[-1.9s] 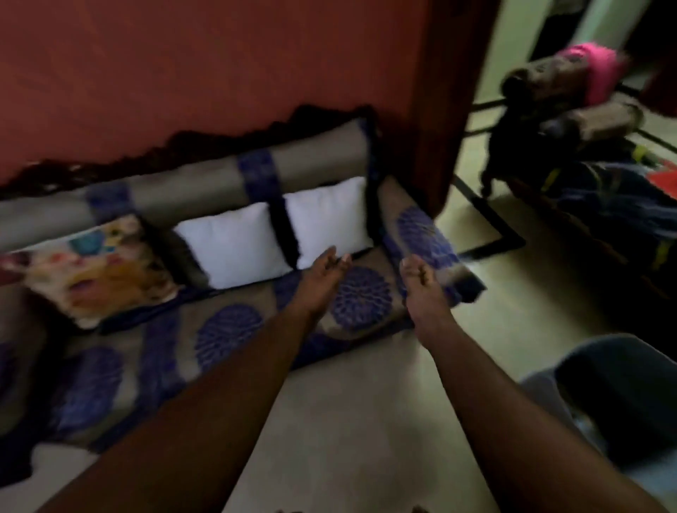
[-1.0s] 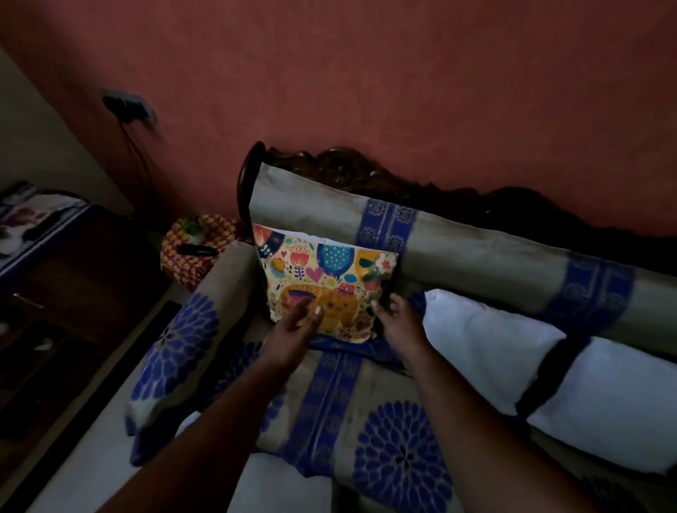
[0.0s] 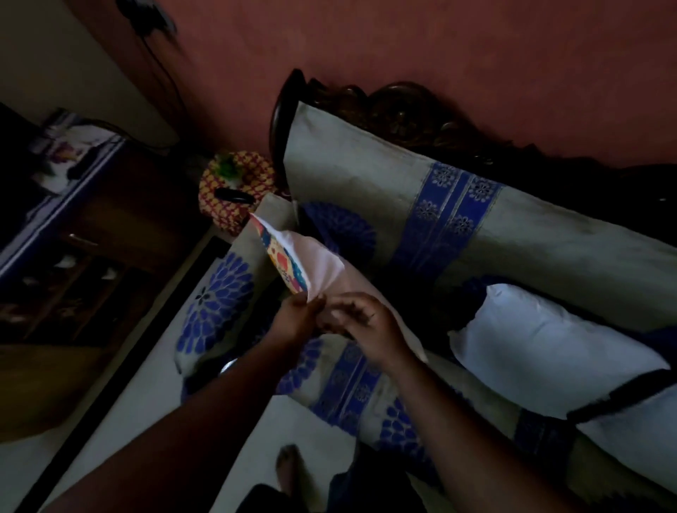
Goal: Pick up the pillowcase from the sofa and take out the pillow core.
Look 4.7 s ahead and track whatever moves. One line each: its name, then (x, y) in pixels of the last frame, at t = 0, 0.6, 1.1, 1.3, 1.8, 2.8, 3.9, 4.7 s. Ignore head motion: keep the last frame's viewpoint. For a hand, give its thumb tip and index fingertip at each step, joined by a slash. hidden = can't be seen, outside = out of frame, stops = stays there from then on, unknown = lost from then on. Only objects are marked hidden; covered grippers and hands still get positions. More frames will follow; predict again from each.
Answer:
colorful pillowcase with orange animal print: (323, 277) (294, 416) (251, 458) (258, 470) (244, 487) (295, 496) (279, 411) (244, 431)
left hand: (321, 299)/(330, 304) (247, 382)/(260, 376) (181, 443)/(207, 436) (185, 451)/(206, 452) (225, 442)/(252, 441) (250, 479)/(259, 482) (130, 492)/(166, 452) (192, 414)/(218, 422)
right hand: (336, 317)/(332, 303) (274, 440)/(289, 423) (225, 512)/(248, 463) outside/(245, 472) outside (312, 470)/(317, 481) (488, 421)/(482, 423) outside/(266, 450)

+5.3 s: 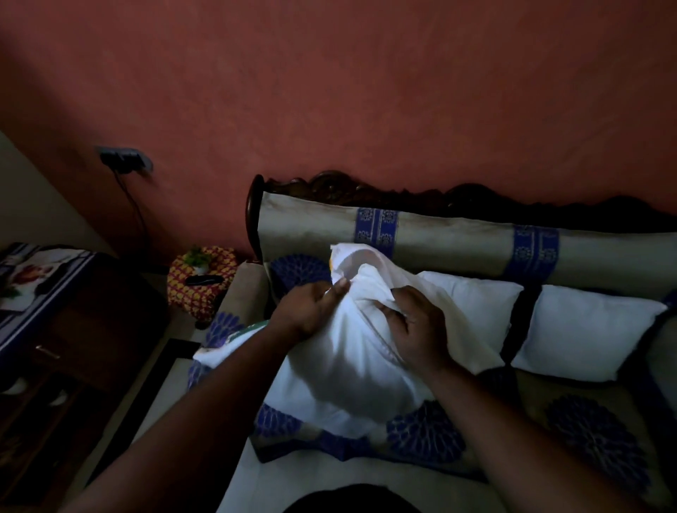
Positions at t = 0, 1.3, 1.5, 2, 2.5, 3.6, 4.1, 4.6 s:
colorful pillowcase with orange animal print: (338, 365) (386, 325) (376, 323) (364, 318) (366, 301) (337, 308) (314, 322) (324, 326)
white pillow core with red label: (370, 291) (434, 280) (430, 289) (410, 279) (426, 320) (452, 325) (430, 337) (419, 331)
left hand: (344, 277)/(331, 308) (355, 309)/(353, 308) (334, 306)/(335, 300) (324, 286)/(320, 277) (336, 293)/(332, 293) (268, 270)/(273, 276) (252, 259)/(256, 273) (290, 298)/(292, 322)
right hand: (387, 304)/(389, 299) (420, 279)/(433, 274) (425, 330)/(420, 316) (391, 321)/(377, 358) (439, 293)/(445, 295) (468, 313)/(466, 292) (456, 301)/(459, 295) (445, 278)/(450, 275)

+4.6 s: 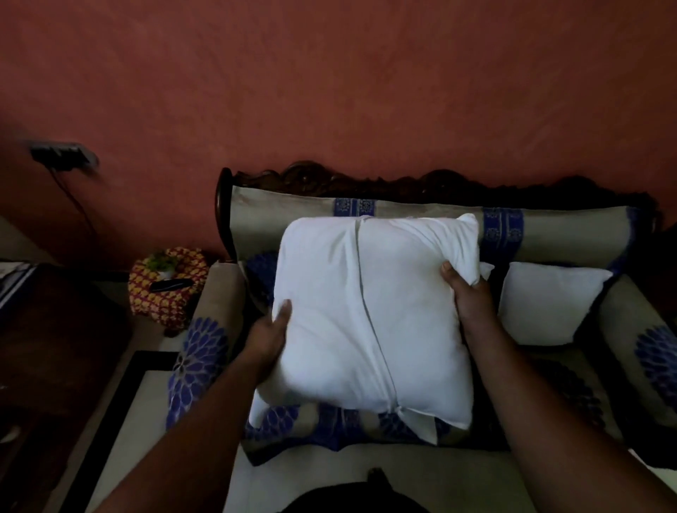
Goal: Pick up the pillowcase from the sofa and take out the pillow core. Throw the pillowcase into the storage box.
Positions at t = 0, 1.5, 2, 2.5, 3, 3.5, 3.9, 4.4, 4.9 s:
colorful pillowcase with orange animal print: (323, 323) (299, 404) (294, 419) (289, 437) (296, 396) (398, 351) (545, 476) outside outside
white pillow core with red label: (413, 317) (396, 281) (355, 290) (322, 297) (324, 287) (324, 287) (324, 287) hidden hidden
left hand: (286, 298)/(287, 322) (252, 333)/(239, 341) unknown
right hand: (444, 265)/(448, 261) (432, 230)/(435, 235) unknown

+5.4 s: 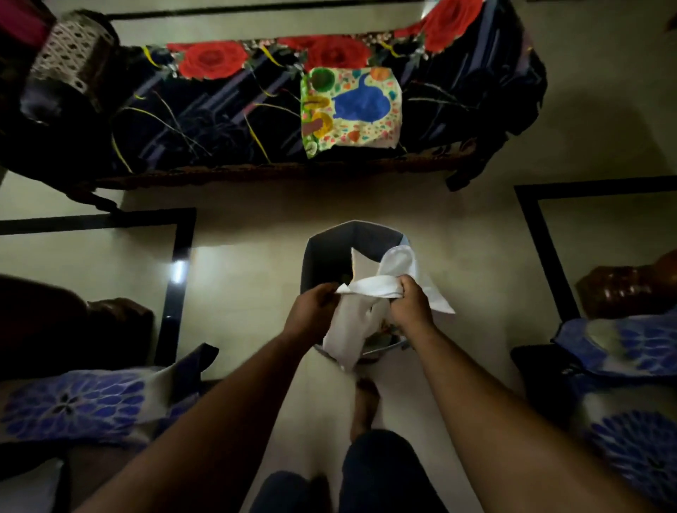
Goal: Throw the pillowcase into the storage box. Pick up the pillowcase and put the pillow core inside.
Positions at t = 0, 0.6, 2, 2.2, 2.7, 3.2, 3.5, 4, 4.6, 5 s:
colorful pillowcase with orange animal print: (372, 307) (360, 317) (360, 317) (360, 317) (360, 317) (360, 317) (360, 317) (360, 317) (360, 317) hidden
pillowcase with blue elephant print: (351, 109) (351, 109) (350, 90) (348, 68) (299, 44) (253, 68) (269, 192) (236, 386) outside outside
left hand: (337, 297)/(341, 290) (340, 213)/(341, 216) (328, 110)/(327, 90) (335, 70)/(346, 63) outside outside (293, 87)/(275, 86) (316, 337)/(388, 366) outside outside
right hand: (384, 296)/(387, 288) (353, 220)/(368, 214) (343, 102)/(345, 109) (343, 67)/(345, 64) outside/(370, 6) (232, 21)/(273, 38) (203, 255)/(181, 250) (176, 459)/(172, 458) outside outside

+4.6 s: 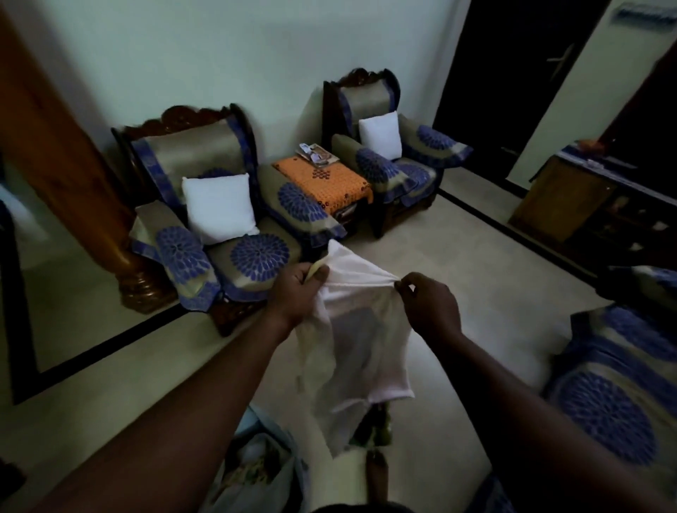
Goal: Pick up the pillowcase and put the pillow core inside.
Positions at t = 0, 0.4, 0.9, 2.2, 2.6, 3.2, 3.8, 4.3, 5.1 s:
pillowcase with blue elephant print: (354, 344) (357, 245) (315, 234) (199, 171) (201, 169) (205, 168) (248, 164) (238, 155) (217, 158)
plain white pillow core: (220, 208) (220, 208) (220, 208) (220, 208) (228, 211) (250, 130) (289, 145) (283, 156) (259, 143)
left hand: (325, 267)/(315, 289) (354, 245)/(353, 241) (281, 203)/(276, 222) (185, 179)/(186, 181) (185, 182)/(189, 182) (189, 143)/(179, 152) (232, 108)/(230, 124) (235, 115)/(226, 113) (192, 99)/(191, 109)
right hand: (399, 283)/(402, 289) (373, 218)/(368, 228) (289, 214)/(283, 216) (214, 189)/(212, 170) (224, 200)/(218, 188) (261, 118)/(267, 115) (352, 108)/(334, 117) (281, 111)/(294, 89) (257, 120)/(259, 89)

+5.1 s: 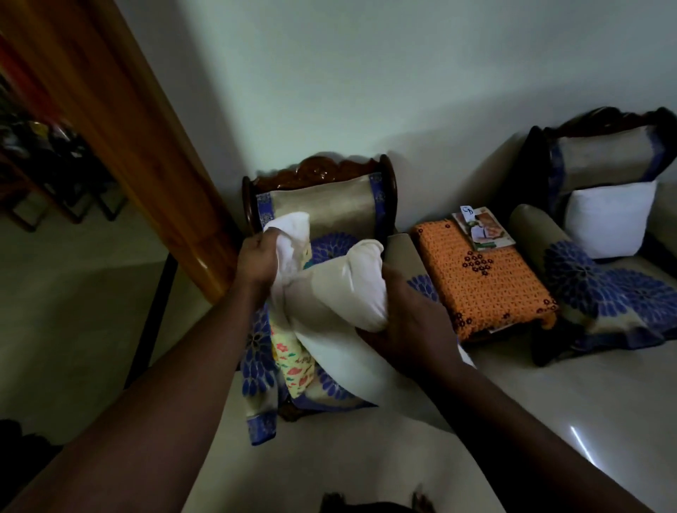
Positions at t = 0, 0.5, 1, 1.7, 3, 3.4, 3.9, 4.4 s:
pillowcase with blue elephant print: (289, 317) (310, 340) (402, 292) (415, 337) (423, 283) (415, 242) (420, 245) (386, 265)
plain white pillow core: (354, 328) (383, 393) (383, 402) (397, 428) (387, 384) (394, 353) (387, 360) (394, 371)
left hand: (273, 230)/(275, 236) (356, 243)/(360, 260) (359, 307)/(356, 297) (404, 364)/(409, 343) (422, 299)/(407, 273) (417, 271)/(411, 270) (418, 285)/(410, 249) (363, 286)/(375, 272)
right hand: (350, 324)/(375, 263) (334, 309)/(343, 280) (408, 297)/(403, 293) (455, 334)/(472, 333) (425, 307)/(428, 301) (402, 275)/(409, 273) (404, 276)/(402, 265) (408, 289)/(406, 272)

